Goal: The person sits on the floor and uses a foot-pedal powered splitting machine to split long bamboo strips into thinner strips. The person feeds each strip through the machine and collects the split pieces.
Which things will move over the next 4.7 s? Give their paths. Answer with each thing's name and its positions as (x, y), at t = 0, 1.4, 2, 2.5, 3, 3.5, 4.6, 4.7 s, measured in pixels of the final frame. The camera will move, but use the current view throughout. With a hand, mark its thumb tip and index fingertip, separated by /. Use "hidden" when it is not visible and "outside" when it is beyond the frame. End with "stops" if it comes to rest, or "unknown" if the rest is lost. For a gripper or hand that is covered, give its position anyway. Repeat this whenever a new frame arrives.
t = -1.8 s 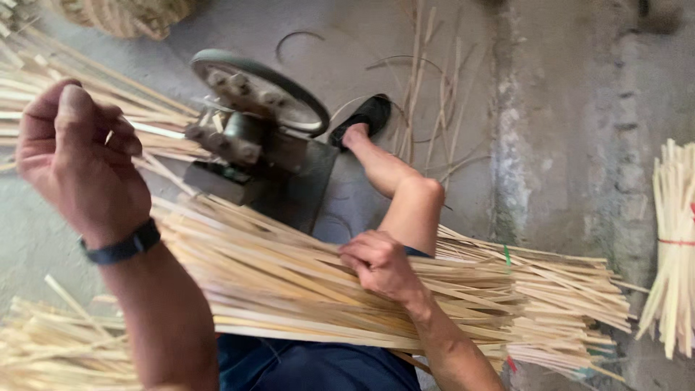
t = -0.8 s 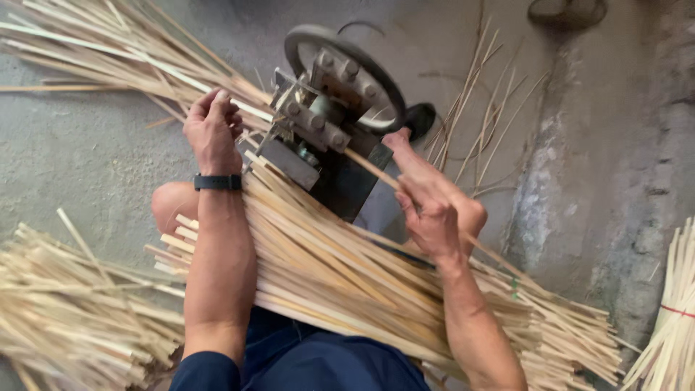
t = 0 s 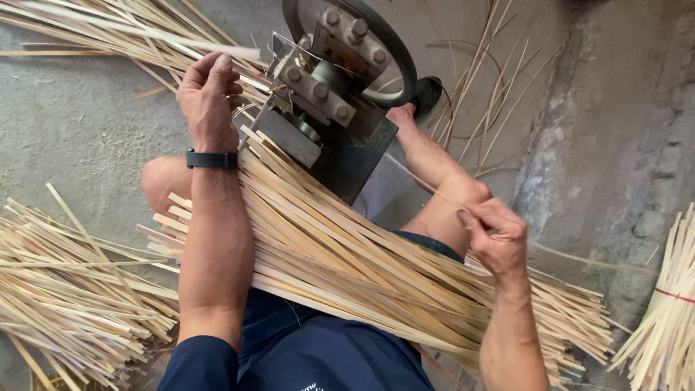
flat golden bamboo strip: hidden hidden (520, 234) (474, 221) (403, 177) hidden hidden hidden
left hand: (222, 58)/(221, 57) (236, 60)/(234, 58) (238, 59)/(234, 55) (238, 61)/(238, 59) (236, 62)/(236, 61) (237, 61)/(237, 60) (219, 54)/(232, 57) (224, 53)/(233, 55)
right hand: (458, 214)/(459, 201) (404, 238)/(406, 236) (465, 197)/(467, 186) (414, 181)/(415, 169) (412, 193)/(404, 192) (460, 208)/(462, 197) (411, 189)/(411, 176) (410, 191)/(412, 178)

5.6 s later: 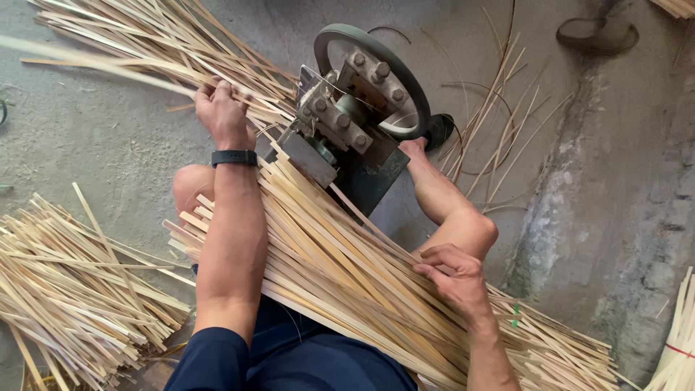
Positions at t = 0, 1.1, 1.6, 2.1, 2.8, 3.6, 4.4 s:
long pale bamboo strip: (109, 68) (131, 105) stops
flat brown bamboo strip: hidden (530, 268) (436, 212) hidden hidden hidden hidden
pale bamboo strip: hidden (209, 40) (216, 34) outside outside outside hidden
left hand: (222, 80)/(217, 76) (237, 78)/(238, 72) (257, 90)/(256, 81) (312, 69)/(315, 62) (286, 68)/(285, 61) (262, 62)/(248, 30) (356, 123)/(356, 114)
right hand: (421, 267)/(422, 263) (470, 229)/(473, 221) (426, 210)/(428, 194) (370, 204)/(367, 195) (382, 230)/(379, 226) (441, 247)/(440, 249) (502, 235)/(501, 232)

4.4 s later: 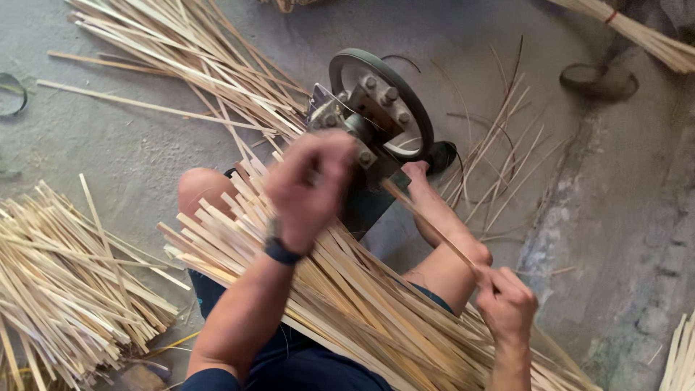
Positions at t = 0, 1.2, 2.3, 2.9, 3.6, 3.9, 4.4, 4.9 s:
flat tan bamboo strip: (478, 269) (256, 66) (245, 71) (246, 62) (253, 64) (258, 69) (256, 59) (252, 47)
flat tan bamboo strip: hidden hidden hidden (504, 277) (398, 205) hidden hidden hidden
flat golden bamboo strip: hidden hidden hidden hidden hidden hidden (509, 284) (375, 176)
left hand: (343, 152)/(343, 143) (288, 89)/(291, 83) (253, 83)/(260, 76) (258, 82)/(264, 75) (264, 76)/(269, 86) (266, 77)/(271, 87) (259, 79)/(268, 84) (273, 77)/(280, 79)
right hand: (479, 269)/(479, 266) (433, 281)/(430, 275) (394, 263)/(391, 259) (477, 250)/(478, 245) (416, 229)/(411, 228) (398, 282)/(399, 276) (451, 247)/(457, 235) (415, 226)/(410, 224)

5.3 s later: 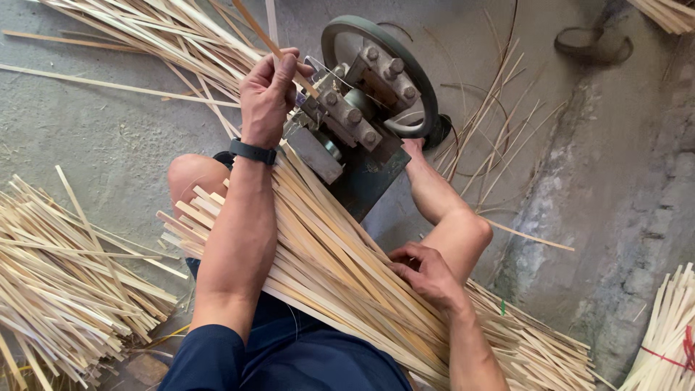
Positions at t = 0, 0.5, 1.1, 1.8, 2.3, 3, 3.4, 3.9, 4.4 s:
flat golden bamboo strip: (271, 46) (222, 50) hidden hidden hidden hidden hidden hidden hidden
flat tan bamboo strip: hidden (510, 255) (486, 267) hidden hidden hidden hidden hidden hidden
flat tan bamboo strip: hidden hidden hidden (494, 255) (386, 155) hidden hidden hidden hidden
flat brown bamboo strip: hidden hidden hidden hidden hidden hidden hidden (488, 248) (479, 227)
handful of split bamboo strips: hidden hidden hidden (220, 43) (215, 44) (203, 60) (208, 51) (209, 45) (205, 40)
left hand: (288, 59)/(298, 55) (221, 55)/(237, 49) (212, 57)/(233, 59) (259, 58)/(267, 63) (247, 53)/(261, 66) (221, 54)/(225, 42) (217, 50)/(236, 51) (226, 52)/(243, 47) (232, 50)/(245, 49)
right hand: (393, 265)/(390, 259) (489, 247)/(491, 235) (441, 227)/(445, 218) (475, 246)/(475, 235) (412, 262)/(410, 254) (410, 279)/(413, 270) (412, 280)/(417, 277) (472, 241)/(480, 234) (469, 225)/(476, 223)

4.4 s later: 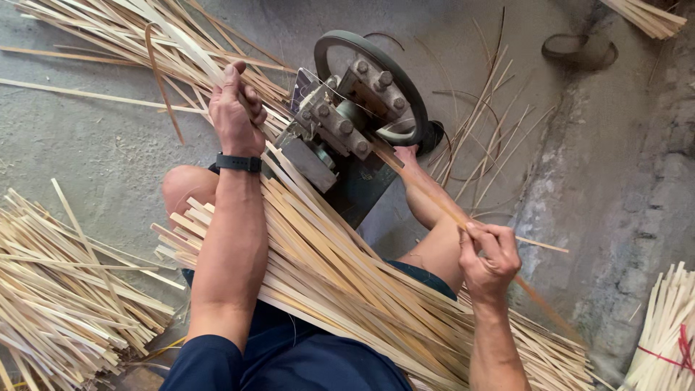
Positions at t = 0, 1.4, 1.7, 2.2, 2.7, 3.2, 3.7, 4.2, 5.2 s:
flat golden bamboo strip: hidden hidden hidden hidden hidden (391, 181) (490, 262) (357, 160) hidden
handful of split bamboo strips: (201, 60) (217, 69) (206, 70) (230, 42) (153, 64) (294, 129) (58, 36) (205, 53) (156, 70)
left hand: (227, 68)/(240, 66) (242, 65)/(245, 76) (253, 71)/(245, 80) (262, 54)/(264, 56) (146, 16)/(179, 14) (300, 203)/(322, 204) (77, 23)/(137, 25) (264, 67)/(263, 60) (184, 64)/(210, 63)
right hand: (463, 230)/(469, 227) (400, 280)/(400, 274) (397, 281)/(400, 275) (388, 282)/(391, 272) (411, 263)/(424, 234) (398, 197)/(416, 151) (448, 229)/(452, 221) (415, 221)/(418, 213) (436, 223)/(438, 218)

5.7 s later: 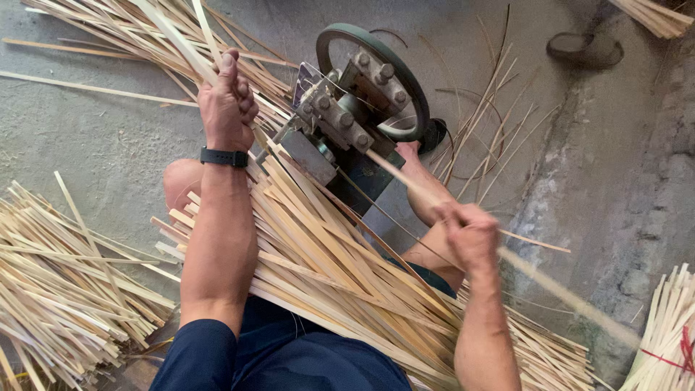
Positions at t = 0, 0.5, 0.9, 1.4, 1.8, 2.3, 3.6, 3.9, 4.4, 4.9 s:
flat pale bamboo strip: (500, 251) (417, 209) hidden hidden hidden hidden hidden hidden hidden hidden
flat pale bamboo strip: hidden hidden (502, 279) (448, 236) (399, 192) hidden hidden hidden hidden hidden
flat tan bamboo strip: hidden hidden hidden hidden hidden (418, 320) (457, 291) (484, 319) (524, 331) (458, 290)
flat pale bamboo strip: hidden hidden hidden hidden hidden hidden hidden (441, 269) (507, 271) (408, 205)
handful of split bamboo strips: (195, 56) (200, 56) (202, 59) (211, 59) (215, 58) (193, 51) (215, 59) stops
left hand: (226, 57)/(234, 54) (237, 60)/(238, 63) (236, 62)/(235, 72) (246, 64)/(247, 64) (248, 62)/(252, 76) (212, 58)/(231, 58) (246, 58)/(251, 68) (244, 60)/(250, 75) (248, 59)/(251, 67) (250, 63)/(254, 71)
right hand: (439, 211)/(443, 202) (416, 219)/(418, 210) (449, 241)/(451, 231) (402, 190)/(400, 192) (409, 209)/(403, 220) (426, 254)/(424, 249) (410, 275)/(407, 267) (447, 278)/(448, 269) (504, 274)/(516, 264) (440, 240)/(439, 232)

